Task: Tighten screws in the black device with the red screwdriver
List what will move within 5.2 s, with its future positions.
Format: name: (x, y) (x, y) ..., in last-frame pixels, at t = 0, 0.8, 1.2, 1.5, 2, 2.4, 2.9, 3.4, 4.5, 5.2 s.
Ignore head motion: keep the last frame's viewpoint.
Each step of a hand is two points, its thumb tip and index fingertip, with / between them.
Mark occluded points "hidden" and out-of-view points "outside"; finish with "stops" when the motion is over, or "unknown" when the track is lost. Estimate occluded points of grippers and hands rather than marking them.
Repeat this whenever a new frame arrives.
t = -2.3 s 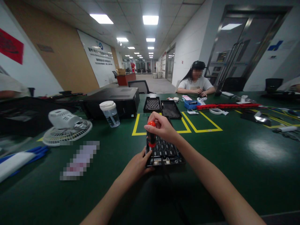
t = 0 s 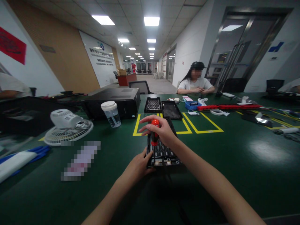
right hand: (146, 126)/(143, 122) (152, 124)/(147, 132) (153, 122)/(148, 130) (153, 122)/(148, 131) (152, 122)/(148, 130) (150, 126)/(147, 131) (149, 126)/(150, 129) (149, 125)/(153, 127) (146, 125)/(153, 127) (145, 125)/(153, 127)

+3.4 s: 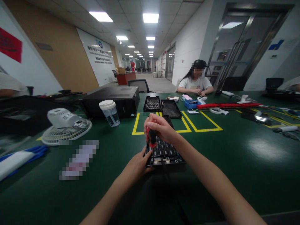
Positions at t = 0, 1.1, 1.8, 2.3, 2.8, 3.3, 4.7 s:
right hand: (147, 124)/(151, 126) (144, 124)/(151, 126) (144, 124)/(152, 126) (146, 121)/(155, 125) (145, 122)/(154, 125) (146, 123)/(143, 129) (152, 118)/(147, 129)

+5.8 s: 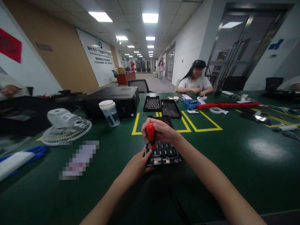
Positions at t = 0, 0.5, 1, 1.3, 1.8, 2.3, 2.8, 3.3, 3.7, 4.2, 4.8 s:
right hand: (154, 124)/(146, 129) (153, 127)/(151, 127) (148, 134)/(147, 131) (144, 138)/(146, 133) (140, 138)/(146, 129) (138, 133)/(149, 127) (141, 128)/(153, 127) (145, 124)/(155, 125) (145, 122)/(143, 124) (143, 129)/(138, 121) (144, 131)/(148, 130)

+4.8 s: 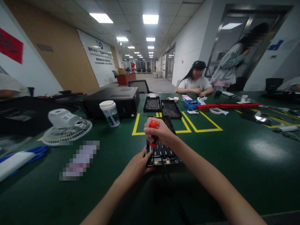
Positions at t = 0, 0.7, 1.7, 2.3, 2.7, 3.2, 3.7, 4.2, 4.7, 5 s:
right hand: (144, 131)/(149, 130) (154, 122)/(147, 129) (153, 124)/(147, 127) (154, 125)/(151, 124) (150, 127)/(154, 125) (148, 127)/(156, 125) (145, 124)/(158, 125) (147, 121)/(157, 124) (147, 121)/(152, 124) (147, 120)/(149, 127)

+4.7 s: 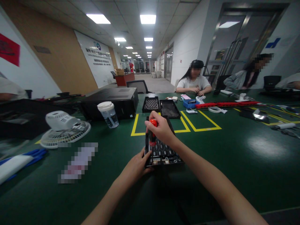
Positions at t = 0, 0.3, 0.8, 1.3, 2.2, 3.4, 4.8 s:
right hand: (145, 122)/(150, 124) (145, 121)/(147, 127) (149, 118)/(145, 128) (152, 121)/(148, 127) (149, 124)/(148, 131) (149, 120)/(145, 127) (145, 126)/(153, 128)

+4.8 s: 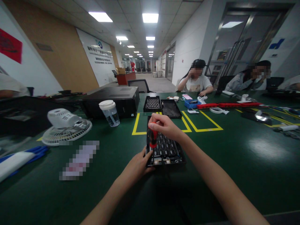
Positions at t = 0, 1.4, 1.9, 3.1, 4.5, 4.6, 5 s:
right hand: (147, 125)/(155, 128) (150, 121)/(143, 123) (153, 124)/(147, 125) (154, 121)/(149, 129) (152, 123)/(154, 126) stops

